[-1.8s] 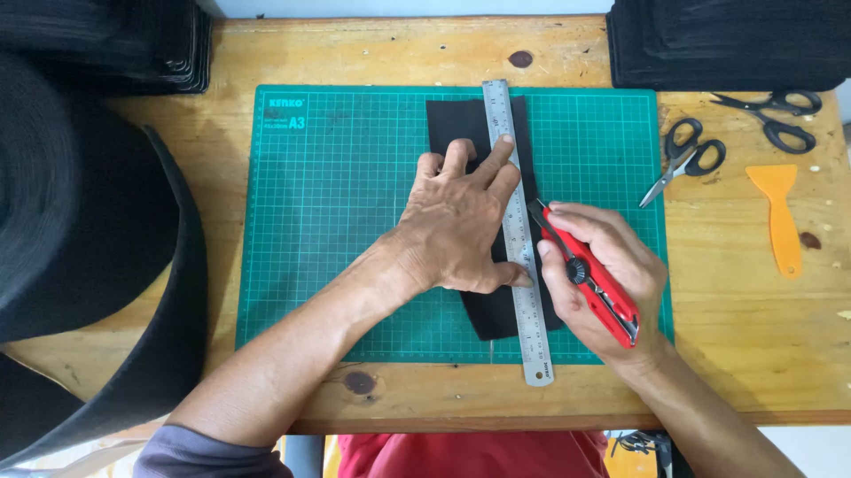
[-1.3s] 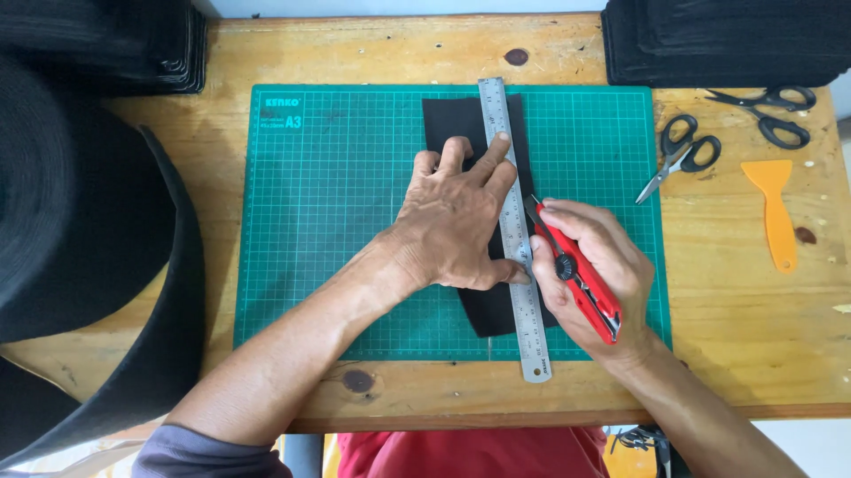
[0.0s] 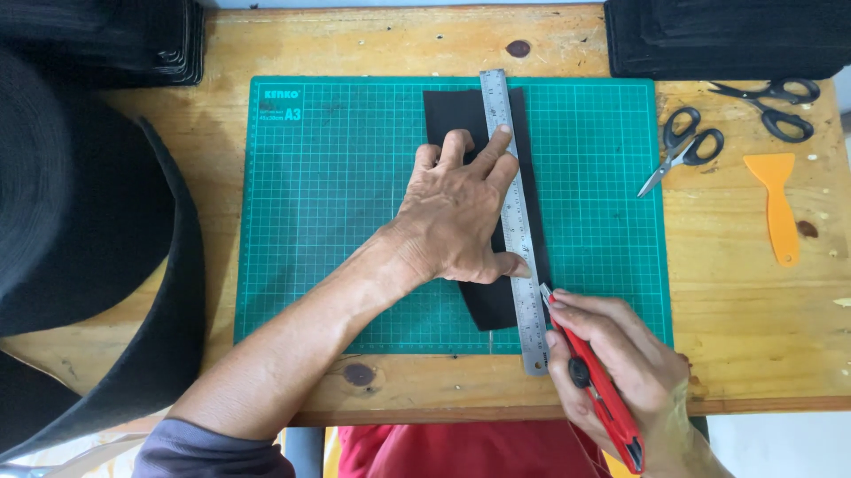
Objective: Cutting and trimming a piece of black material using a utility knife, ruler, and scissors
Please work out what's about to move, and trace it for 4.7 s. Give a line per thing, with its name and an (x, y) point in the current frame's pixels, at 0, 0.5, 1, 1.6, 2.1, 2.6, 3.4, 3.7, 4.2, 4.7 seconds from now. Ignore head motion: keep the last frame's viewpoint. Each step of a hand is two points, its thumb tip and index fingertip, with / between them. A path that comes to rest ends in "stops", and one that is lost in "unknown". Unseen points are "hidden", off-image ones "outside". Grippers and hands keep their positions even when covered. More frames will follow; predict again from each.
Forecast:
black rectangular sheet of material: (489, 208) (489, 208) (489, 208) (489, 208) (487, 214) (486, 231) (490, 222) (494, 175) (492, 150) (483, 108)
steel ruler: (515, 222) (513, 221) (512, 222) (522, 225) (614, 198) stops
red utility knife: (594, 381) (657, 411) (700, 187) (710, 203) stops
left hand: (526, 278)/(506, 172) (524, 278)/(504, 176) (523, 279)/(501, 181) (497, 268)/(494, 152) (487, 262)/(480, 170) (463, 126)/(423, 64) (474, 114)/(452, 81) (503, 154)/(484, 111) (487, 120)/(472, 92) (473, 121)/(409, 59)
right hand: (554, 324)/(549, 309) (596, 391)/(584, 356) (693, 226)/(761, 170) (512, 220)/(519, 178) (588, 164)/(592, 141) (519, 126)/(516, 122) (508, 137)/(510, 133) (542, 119)/(540, 124) (533, 133)/(533, 128) (538, 156)/(539, 139)

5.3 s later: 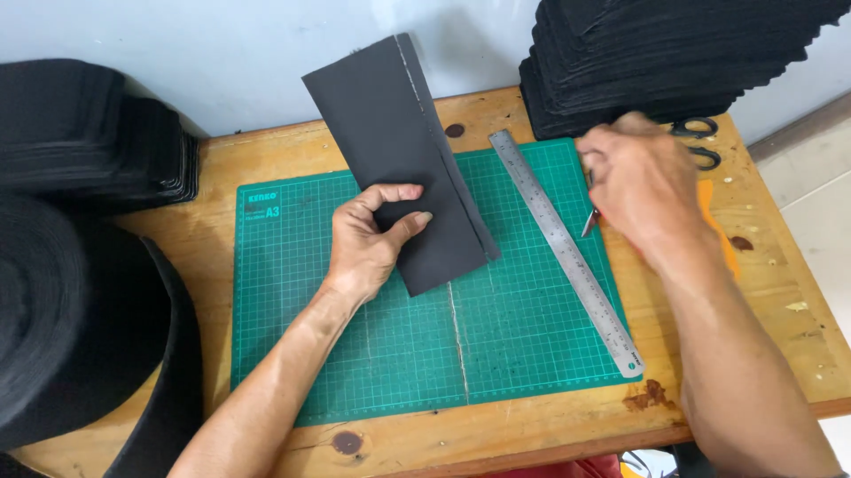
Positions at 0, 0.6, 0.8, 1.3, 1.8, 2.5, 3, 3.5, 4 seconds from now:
black rectangular sheet of material: (402, 170) (393, 157) (374, 149) (361, 137) (378, 146) (347, 120) (278, 90) (323, 102) (331, 105)
black-handled scissors with silver blades: (593, 215) (603, 179) (611, 186) (619, 176) (592, 162) (488, 204) (483, 279) (481, 269) (482, 268)
left hand: (428, 215)/(419, 191) (421, 211)/(415, 190) (430, 219)/(406, 186) (417, 209)/(399, 183) (426, 216)/(408, 191) (414, 204)/(396, 178) (368, 177)/(343, 148) (398, 197)/(375, 164) (405, 200)/(383, 169)
right hand: (600, 156)/(576, 160) (632, 192)/(600, 159) (634, 187)/(615, 167) (646, 193)/(647, 172) (580, 218)/(608, 140) (495, 223)/(494, 208) (504, 302)/(502, 310) (503, 284)/(518, 303) (497, 282)/(508, 305)

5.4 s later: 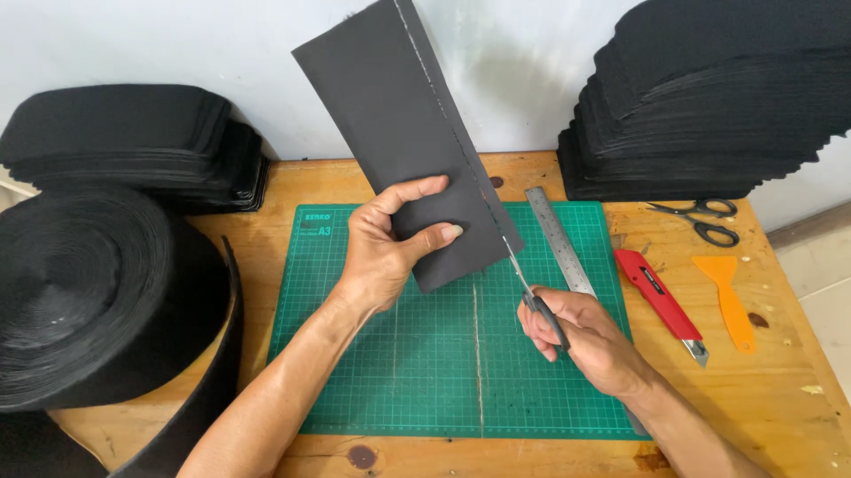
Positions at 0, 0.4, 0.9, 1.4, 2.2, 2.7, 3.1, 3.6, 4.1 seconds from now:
black rectangular sheet of material: (410, 147) (414, 148) (427, 158) (435, 163) (448, 177) (449, 179) (457, 189) stops
black-handled scissors with silver blades: (535, 297) (533, 297) (531, 294) (534, 293) (538, 289) (543, 293) (544, 289) (545, 286) (554, 298)
left hand: (457, 231)/(442, 182) (459, 235)/(447, 186) (468, 243)/(455, 193) (475, 251)/(464, 200) (485, 263)/(473, 207) (485, 263)/(475, 208) (495, 271)/(483, 216) (498, 282)/(489, 225) (482, 255)/(482, 220)

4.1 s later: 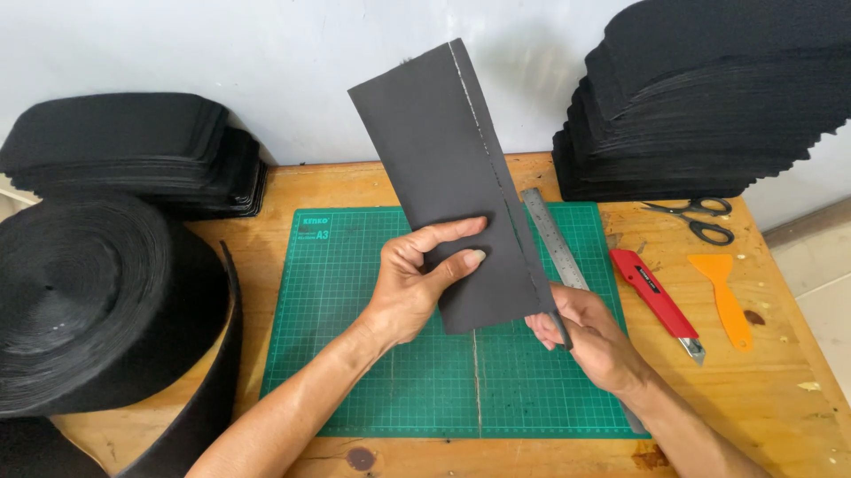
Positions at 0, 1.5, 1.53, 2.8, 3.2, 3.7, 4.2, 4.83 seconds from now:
black rectangular sheet of material: (452, 195) (452, 196) (452, 196) (456, 208) (402, 163) (413, 169) (493, 246) (490, 312)
black-handled scissors with silver blades: (549, 299) (538, 286) (538, 286) (557, 261) (555, 315) (533, 299) (567, 260) (629, 234)
thin black offcut strip: hidden hidden hidden (507, 185) (459, 149) (465, 152) (543, 253) (593, 250)
left hand: (477, 257)/(476, 222) (479, 262)/(477, 223) (480, 262)/(477, 222) (481, 262)/(474, 224) (448, 229)/(432, 183) (456, 236)/(438, 186) (505, 286)/(504, 259) (497, 303)/(491, 289)
right hand: (537, 318)/(539, 336) (530, 319)/(540, 331) (530, 319)/(540, 332) (542, 289)/(561, 275) (554, 338)/(553, 348) (532, 316)/(537, 340) (543, 286)/(572, 249) (644, 257)/(666, 223)

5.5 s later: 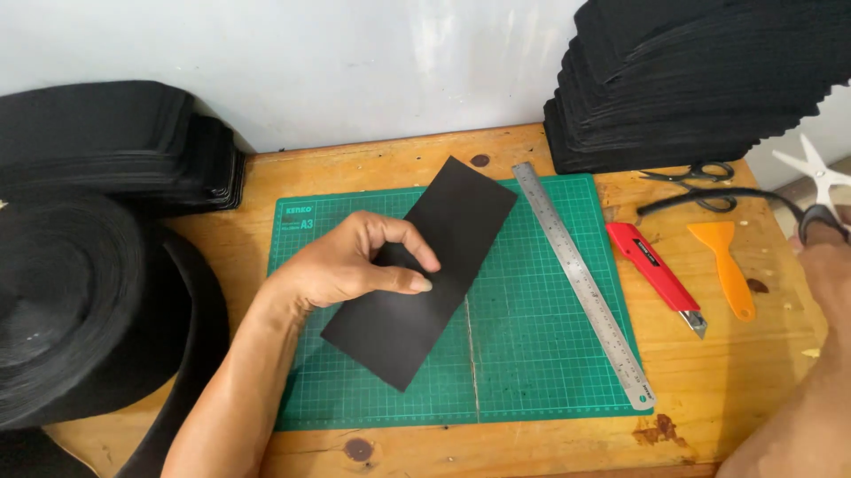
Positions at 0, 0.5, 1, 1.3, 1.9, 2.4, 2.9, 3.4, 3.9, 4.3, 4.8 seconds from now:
black rectangular sheet of material: (423, 272) (443, 232) (429, 191) (404, 142) (362, 135) (395, 155) (409, 160) (416, 161) (427, 168) (431, 168) (440, 179)
black-handled scissors with silver blades: (822, 189) (812, 244) (798, 330) (592, 259) (502, 241) (504, 243) (511, 242) (510, 239) (511, 235) (518, 238) (523, 241)
left hand: (427, 287)/(434, 273) (450, 228)/(445, 192) (436, 192)/(420, 172) (427, 169)/(397, 126) (394, 164)/(358, 117) (419, 180)/(390, 134) (432, 190)/(403, 140) (437, 194)/(412, 142) (449, 204)/(426, 146) (455, 210)/(433, 141) (440, 187)/(435, 146)

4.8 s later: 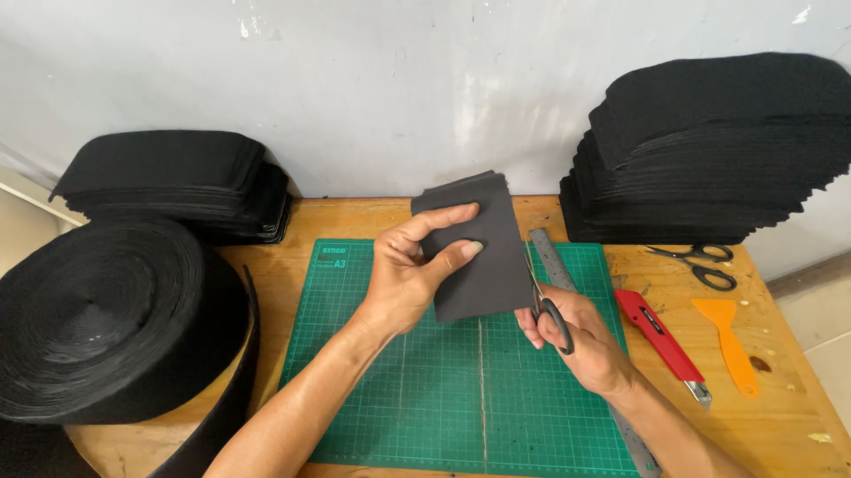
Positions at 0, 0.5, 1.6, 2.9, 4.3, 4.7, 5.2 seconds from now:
black rectangular sheet of material: (475, 239) (477, 240) (475, 237) (487, 248) (479, 240) (473, 243) (485, 253)
left hand: (475, 246)/(472, 212) (474, 249)/(468, 203) (480, 257)/(473, 204) (491, 266)/(494, 227) (481, 255)/(479, 228) (477, 249)/(471, 223) (491, 262)/(487, 235)
right hand: (541, 315)/(541, 339) (525, 315)/(536, 335) (537, 320)/(540, 339) (537, 313)/(532, 327) (536, 312)/(497, 309) (553, 310)/(493, 299) (536, 307)/(529, 331)

